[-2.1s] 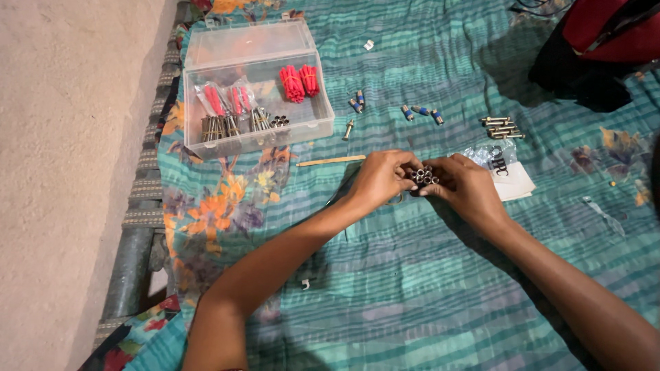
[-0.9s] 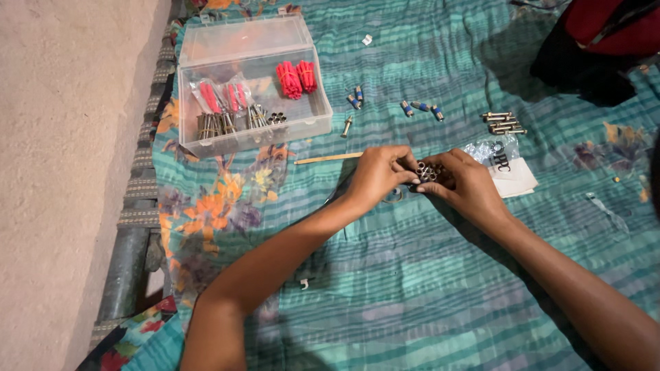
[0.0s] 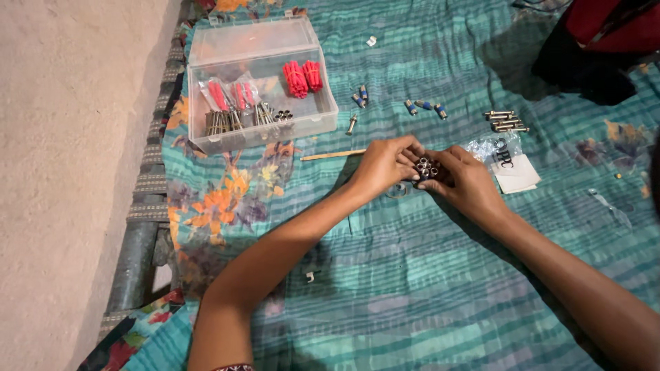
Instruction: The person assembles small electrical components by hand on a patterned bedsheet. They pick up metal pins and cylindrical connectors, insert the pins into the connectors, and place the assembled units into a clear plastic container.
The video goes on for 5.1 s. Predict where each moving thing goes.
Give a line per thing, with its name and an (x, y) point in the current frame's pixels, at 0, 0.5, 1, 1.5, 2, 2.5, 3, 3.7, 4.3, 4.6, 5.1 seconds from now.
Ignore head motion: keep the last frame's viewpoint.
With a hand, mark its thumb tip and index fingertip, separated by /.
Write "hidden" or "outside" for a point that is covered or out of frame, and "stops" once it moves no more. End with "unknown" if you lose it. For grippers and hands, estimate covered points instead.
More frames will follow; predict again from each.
rubber band: hidden hidden hidden (419, 153) (420, 137) (433, 159) (460, 156) (459, 161) (469, 171) (449, 177) (424, 181)
left hand: (415, 172)/(419, 155) (410, 170)/(415, 153) (388, 172)/(388, 170) (410, 160)/(406, 157) (416, 131)/(410, 136) (434, 144)/(429, 151) (450, 159)/(443, 155) (457, 158)/(454, 162) (436, 179)/(463, 172) (426, 189)/(435, 180) (411, 189)/(415, 176)
right hand: (421, 188)/(426, 154) (420, 188)/(428, 151) (424, 192)/(430, 144) (449, 174)/(433, 170) (450, 171)/(444, 170) (443, 193)/(451, 190) (549, 157)/(500, 157) (460, 162)/(439, 142) (460, 185)/(445, 166) (454, 183)/(458, 157) (438, 182)/(430, 149)

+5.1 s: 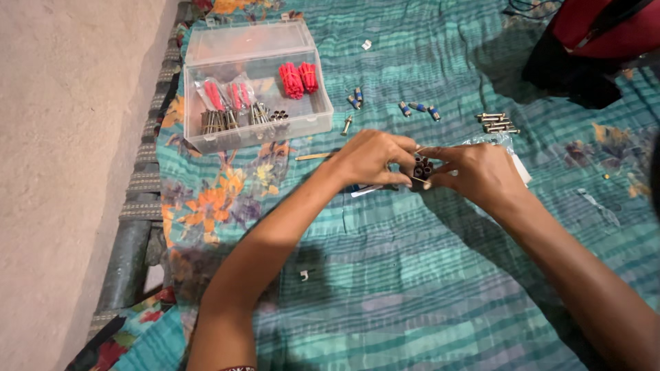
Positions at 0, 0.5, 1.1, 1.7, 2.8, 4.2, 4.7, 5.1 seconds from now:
bundle of metal cylindrical connectors: (422, 170) (416, 171) (415, 173) (414, 170) (416, 172) (449, 149) (452, 155) (466, 115)
rubber band: (419, 179) (414, 179) hidden hidden hidden (450, 150) (454, 153) hidden
left hand: (406, 187)/(409, 174) (404, 183)/(407, 170) (402, 186)/(403, 174) (404, 182)/(405, 173) (406, 172)/(410, 156) (439, 162)/(440, 141) (449, 172)/(450, 143) (455, 130)/(459, 96)
right hand: (433, 180)/(425, 148) (425, 178)/(420, 151) (416, 184)/(413, 159) (420, 182)/(418, 158) (414, 188)/(414, 159) (462, 138)/(449, 135) (468, 140)/(454, 133) (477, 106)/(466, 92)

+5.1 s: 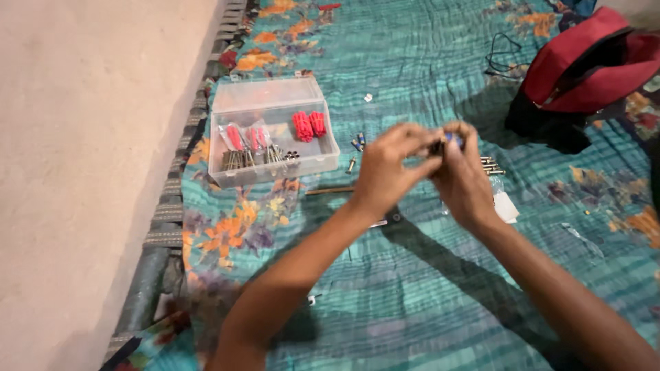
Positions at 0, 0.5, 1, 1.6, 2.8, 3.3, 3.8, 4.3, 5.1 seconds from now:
bundle of metal cylindrical connectors: (444, 145) (396, 112) (397, 106) (401, 107) (393, 106) (411, 121) (415, 121) (430, 120) (423, 116)
left hand: (439, 161)/(440, 132) (400, 131)/(403, 95) (398, 120)/(400, 88) (406, 123)/(402, 91) (403, 124)/(397, 90) (411, 141)/(415, 107) (409, 119)/(405, 95) (420, 115)/(422, 109) (419, 127)/(422, 104)
right hand: (456, 141)/(447, 130) (424, 100)/(396, 97) (419, 103)/(401, 87) (421, 101)/(407, 85) (425, 98)/(401, 81) (450, 96)/(417, 100) (456, 94)/(423, 105) (473, 99)/(442, 107) (467, 92)/(435, 100)

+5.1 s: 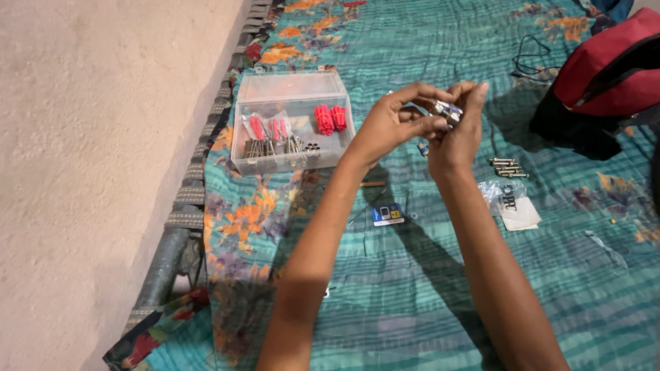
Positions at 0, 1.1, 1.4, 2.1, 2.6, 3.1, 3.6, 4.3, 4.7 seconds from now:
bundle of metal cylindrical connectors: (445, 113) (431, 137) (428, 135) (423, 130) (418, 127) (413, 126) (370, 125) (328, 125) (322, 138)
left hand: (441, 124)/(445, 101) (428, 119)/(416, 96) (427, 116)/(414, 81) (419, 113)/(420, 77) (401, 117)/(402, 69) (397, 106)/(402, 67) (394, 98)/(400, 64) (318, 116)/(314, 113) (320, 111)/(314, 105)
right hand: (492, 90)/(458, 98) (461, 107)/(419, 101) (454, 104)/(410, 100) (433, 103)/(411, 99) (438, 102)/(413, 100) (437, 106)/(400, 91) (410, 116)/(394, 99) (333, 135)/(333, 122) (329, 137)/(325, 132)

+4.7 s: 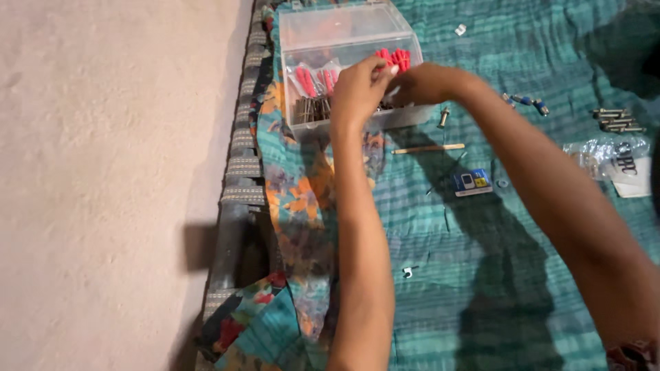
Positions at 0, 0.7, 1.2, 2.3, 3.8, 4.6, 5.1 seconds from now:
blue and silver connector: hidden hidden (455, 95) (500, 115) hidden hidden hidden
blue and silver connector: hidden (455, 83) (455, 83) (455, 83) hidden (503, 112) hidden
blue and silver connector: (541, 106) (540, 100) hidden (524, 115) (514, 124) (514, 126) (517, 120)
left hand: (394, 70)/(385, 62) (467, 98)/(468, 87) (444, 99)/(454, 77) (498, 124)/(498, 110) (454, 94)/(460, 86) (492, 123)/(497, 104) (510, 130)/(516, 103)
right hand: (395, 99)/(388, 93) (538, 112)/(538, 90) (524, 104)/(518, 94) (522, 126)/(519, 109) (513, 141)/(504, 125) (511, 144)/(498, 128) (511, 138)/(503, 117)

